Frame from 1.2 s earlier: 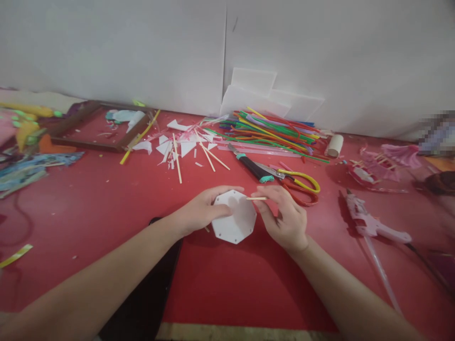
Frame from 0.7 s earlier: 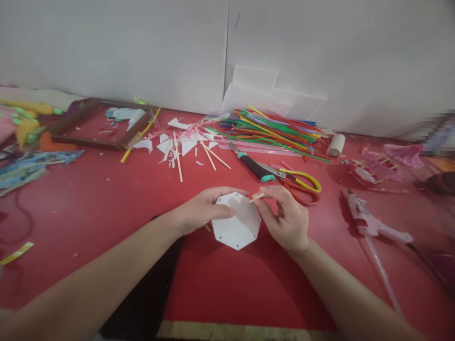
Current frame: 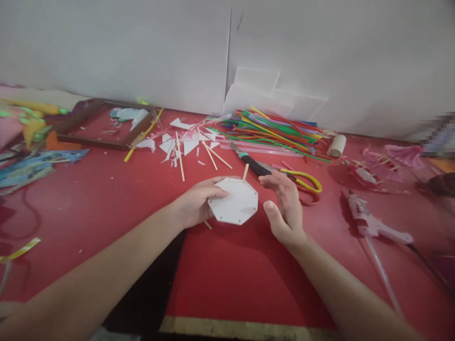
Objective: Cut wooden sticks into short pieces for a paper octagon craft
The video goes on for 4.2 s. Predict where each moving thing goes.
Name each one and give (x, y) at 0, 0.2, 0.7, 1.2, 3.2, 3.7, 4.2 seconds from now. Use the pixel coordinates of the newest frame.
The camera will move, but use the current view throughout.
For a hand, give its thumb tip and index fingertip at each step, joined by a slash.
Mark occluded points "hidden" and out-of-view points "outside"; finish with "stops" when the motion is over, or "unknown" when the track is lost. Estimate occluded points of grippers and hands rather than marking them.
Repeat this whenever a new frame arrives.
white paper octagon: (234, 201) (235, 198) (237, 191) (239, 191) (235, 210) (235, 187) (232, 193)
short wooden stick: (245, 172) (246, 172) (251, 192) (239, 191) (259, 191) stops
pink hot glue gun: (366, 219) (366, 219) (366, 219) (366, 219) hidden (384, 186) (306, 218)
left hand: (230, 195)/(240, 180) (230, 196)/(238, 175) (232, 193)/(238, 172) (240, 212)/(229, 162) (235, 197)/(237, 185) (229, 178)/(229, 171) (233, 187)/(229, 180)
right hand: (264, 203)/(274, 174) (265, 197)/(266, 178) (258, 198)/(260, 186) (261, 197)/(261, 189) unknown

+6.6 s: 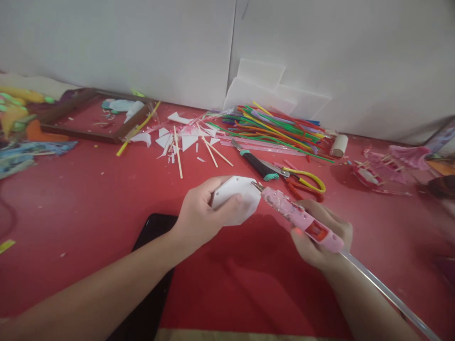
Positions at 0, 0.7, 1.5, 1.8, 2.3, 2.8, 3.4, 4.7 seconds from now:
white paper octagon: (236, 199) (234, 192) (232, 190) (232, 190) (233, 191) (237, 194) (235, 186) (236, 187)
pink hot glue gun: (301, 219) (310, 218) (309, 217) (309, 217) (307, 214) (311, 205) (309, 213) (308, 211)
left hand: (240, 195)/(238, 186) (234, 183)/(231, 172) (232, 183)/(229, 171) (232, 182)/(228, 171) (233, 183)/(231, 173) (235, 194)/(231, 187) (231, 185)/(223, 181) (232, 187)/(224, 182)
right hand: (297, 222)/(294, 218) (300, 221)/(298, 219) (298, 220)/(304, 228) (299, 220)/(304, 227) (299, 218)/(299, 220) (304, 215)/(300, 212) (298, 218)/(301, 223) (300, 217)/(302, 222)

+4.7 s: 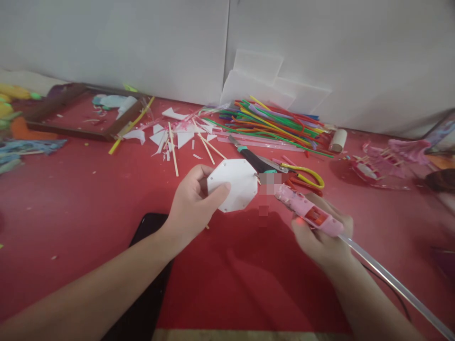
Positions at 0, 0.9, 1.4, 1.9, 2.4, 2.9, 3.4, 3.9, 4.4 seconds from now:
left hand: (229, 184)/(220, 179) (227, 181)/(215, 167) (228, 183)/(219, 170) (228, 184)/(219, 172) (228, 185)/(219, 173) (231, 189)/(221, 175) (230, 186)/(217, 172) stops

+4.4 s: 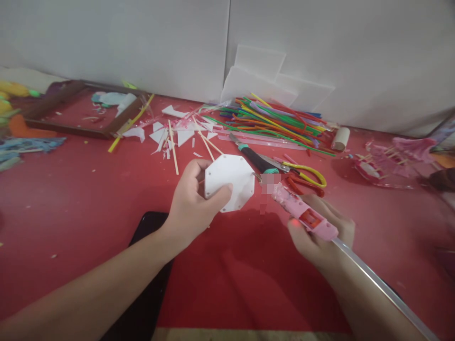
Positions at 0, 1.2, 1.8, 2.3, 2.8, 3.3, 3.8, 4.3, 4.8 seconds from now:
white paper octagon: (230, 184) (231, 173) (230, 173) (230, 175) (231, 178) (243, 187) (252, 212) (250, 212) (229, 171)
pink hot glue gun: (301, 210) (310, 210) (310, 210) (310, 210) (310, 210) (318, 199) (324, 199) (330, 199) (324, 209)
left hand: (230, 186)/(217, 172) (230, 178)/(219, 165) (230, 177)/(217, 168) (229, 177)/(218, 168) (231, 181)/(221, 169) (235, 195)/(232, 185) (246, 223)/(238, 226) (246, 222)/(239, 225) (231, 178)/(219, 163)
right hand: (297, 216)/(299, 222) (300, 216)/(306, 227) (301, 215)/(308, 226) (301, 215)/(309, 228) (300, 215)/(308, 227) (303, 209)/(299, 205) unknown

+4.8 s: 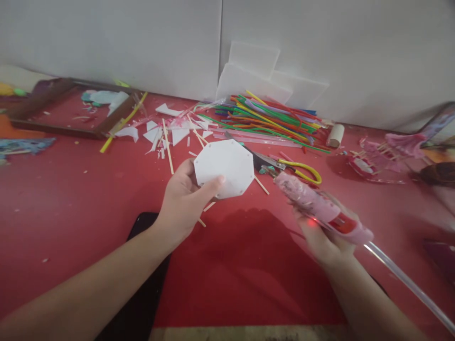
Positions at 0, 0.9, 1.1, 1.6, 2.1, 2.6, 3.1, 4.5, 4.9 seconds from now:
white paper octagon: (224, 170) (221, 168) (221, 169) (221, 169) (222, 170) (216, 168) (218, 170) (220, 175) (226, 179)
pink hot glue gun: (318, 206) (308, 213) (308, 213) (307, 212) (307, 209) (308, 212) (301, 212) (301, 209) (304, 204)
left hand: (226, 177)/(214, 162) (222, 178)/(211, 163) (223, 178)/(210, 163) (223, 178)/(211, 162) (224, 180)/(212, 161) (221, 175)/(207, 159) (224, 178)/(211, 162) (224, 179)/(211, 162) (228, 189)/(218, 179)
right hand: (296, 212)/(295, 211) (295, 217)/(300, 225) (295, 217)/(301, 225) (295, 215)/(299, 222) (296, 215)/(301, 223) (295, 216)/(295, 217) (292, 215)/(294, 219) (294, 213)/(298, 221) (296, 211)/(301, 218)

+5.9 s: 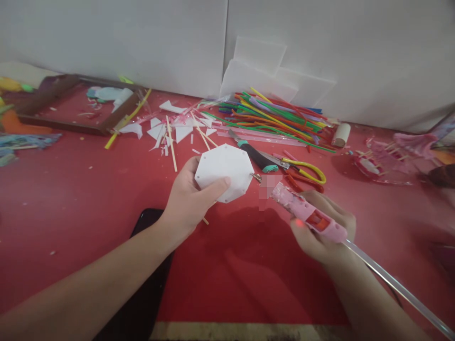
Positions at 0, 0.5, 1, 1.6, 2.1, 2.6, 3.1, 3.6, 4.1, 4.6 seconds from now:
white paper octagon: (225, 173) (225, 173) (225, 174) (226, 177) (239, 203) (250, 237) (248, 243) (242, 226) (245, 224) (245, 224)
short wooden stick: (264, 182) (264, 182) (264, 182) (264, 182) (264, 182) (264, 182) (263, 181) (272, 190) (261, 198) (261, 201)
pink hot glue gun: (306, 211) (307, 211) (305, 210) (303, 206) (330, 201) (357, 203) (364, 212) stops
left hand: (229, 178)/(214, 159) (229, 179)/(215, 160) (228, 180)/(214, 159) (230, 183)/(217, 169) (238, 207)/(236, 174) (246, 231)/(245, 189) (252, 255)/(255, 232) (254, 254)/(262, 236) (278, 294)/(266, 235) (283, 287)/(267, 234)
right hand: (297, 214)/(301, 222) (296, 213)/(305, 224) (297, 212)/(301, 220) (296, 211)/(298, 216) (350, 216)/(337, 200) (376, 215)/(363, 200) (268, 184)/(260, 177) (272, 193)/(269, 191) (266, 204)/(265, 193) (264, 206)/(261, 200)

